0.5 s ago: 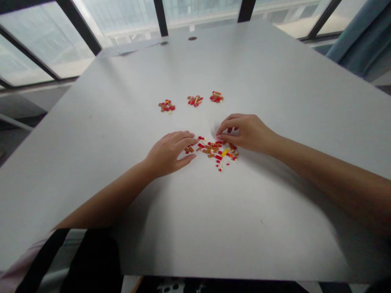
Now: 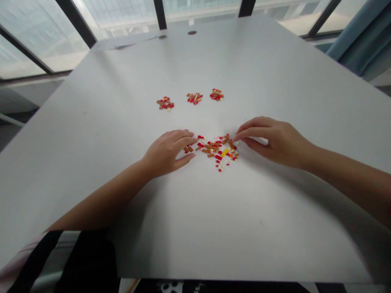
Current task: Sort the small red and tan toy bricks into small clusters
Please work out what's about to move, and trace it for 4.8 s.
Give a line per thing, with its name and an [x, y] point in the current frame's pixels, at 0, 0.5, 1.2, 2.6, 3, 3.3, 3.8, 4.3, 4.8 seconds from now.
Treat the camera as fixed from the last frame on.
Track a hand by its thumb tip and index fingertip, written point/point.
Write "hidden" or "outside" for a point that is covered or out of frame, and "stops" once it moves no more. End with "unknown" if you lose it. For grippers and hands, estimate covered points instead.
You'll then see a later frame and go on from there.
small red brick: hidden hidden [240, 157] [241, 141] [224, 100] stops
right hand: [243, 139]/[231, 145] [246, 153]/[231, 154] [244, 156]/[235, 158] [242, 141]/[243, 140] [228, 101]/[225, 103] [227, 103]/[222, 107] [236, 131]/[232, 132] [240, 166]/[244, 157] [238, 154]/[239, 155]

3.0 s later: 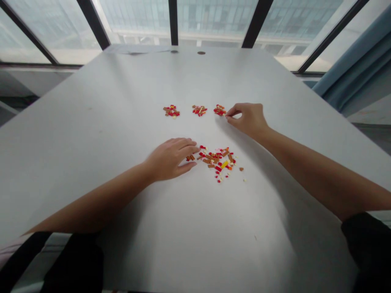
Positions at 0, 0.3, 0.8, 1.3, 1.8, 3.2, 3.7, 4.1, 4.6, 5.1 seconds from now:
right hand: [230, 117]/[227, 119] [228, 119]/[223, 121] [236, 146]/[232, 146] [238, 179]/[241, 171] [236, 167]/[237, 168] [228, 171]/[215, 159] [231, 163]/[219, 155] [231, 161]/[219, 151] [235, 153]/[222, 146] [233, 154]/[220, 146]

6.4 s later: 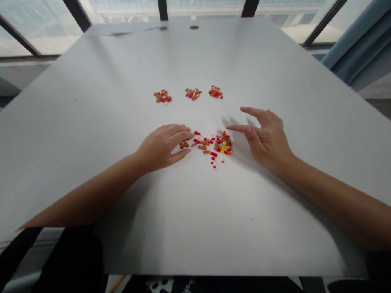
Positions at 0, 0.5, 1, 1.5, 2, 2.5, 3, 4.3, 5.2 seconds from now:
right hand: [242, 129]/[224, 127] [240, 130]/[224, 131] [241, 132]/[226, 132] [242, 129]/[229, 133] [240, 132]/[226, 130] [235, 139]/[222, 139] [232, 146]/[218, 143] [224, 148]/[209, 138] [229, 163]/[209, 155]

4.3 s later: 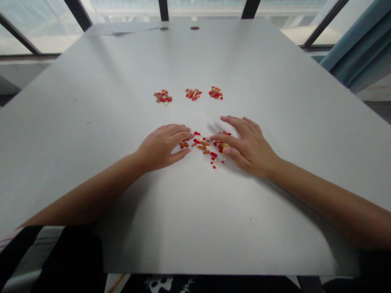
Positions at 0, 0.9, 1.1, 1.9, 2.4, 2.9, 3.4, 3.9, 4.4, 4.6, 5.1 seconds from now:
left hand: [188, 149]/[194, 139] [188, 148]/[193, 138] [188, 148]/[193, 134] [188, 147]/[189, 131] [190, 155]/[191, 133] [190, 153]/[193, 133] [184, 147]/[186, 128] [183, 142]/[186, 133] [187, 145]/[191, 133] [185, 146]/[189, 136] [186, 146]/[189, 137]
right hand: [224, 148]/[209, 139] [228, 163]/[208, 155] [230, 160]/[210, 155] [226, 145]/[209, 138] [225, 146]/[210, 140] [227, 145]/[211, 140] [217, 145]/[202, 138] [214, 143]/[199, 140] [219, 140]/[204, 139] [220, 139]/[204, 139] [210, 141]/[200, 136]

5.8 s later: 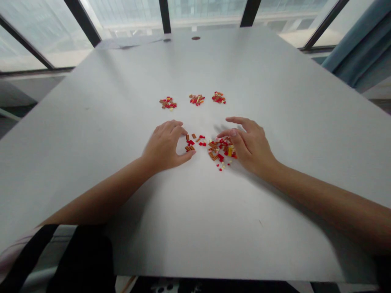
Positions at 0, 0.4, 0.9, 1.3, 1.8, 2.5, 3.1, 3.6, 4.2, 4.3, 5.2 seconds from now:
right hand: [228, 133]/[216, 139] [227, 134]/[214, 142] [232, 129]/[220, 133] [233, 132]/[223, 137] [237, 128]/[228, 138] [241, 124]/[232, 135] [239, 129]/[234, 144] [243, 126]/[244, 138] [238, 158]/[237, 152] [233, 156]/[233, 155] [223, 151]/[212, 149]

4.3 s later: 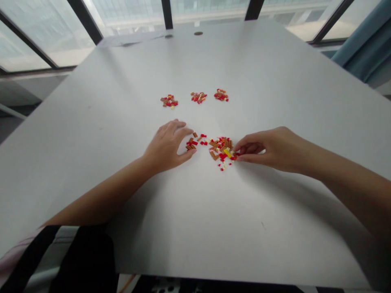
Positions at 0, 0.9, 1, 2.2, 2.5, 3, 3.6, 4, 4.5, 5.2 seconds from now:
left hand: [192, 149]/[192, 134] [186, 150]/[189, 143] [188, 150]/[191, 141] [194, 152]/[194, 141] [193, 153]/[193, 142] [192, 151]/[195, 139] [193, 151]/[194, 134] [193, 150]/[193, 130] [193, 151]/[192, 141] [192, 147]/[194, 134]
right hand: [236, 157]/[235, 155] [225, 151]/[214, 149] [224, 151]/[213, 150] [227, 151]/[217, 147] stops

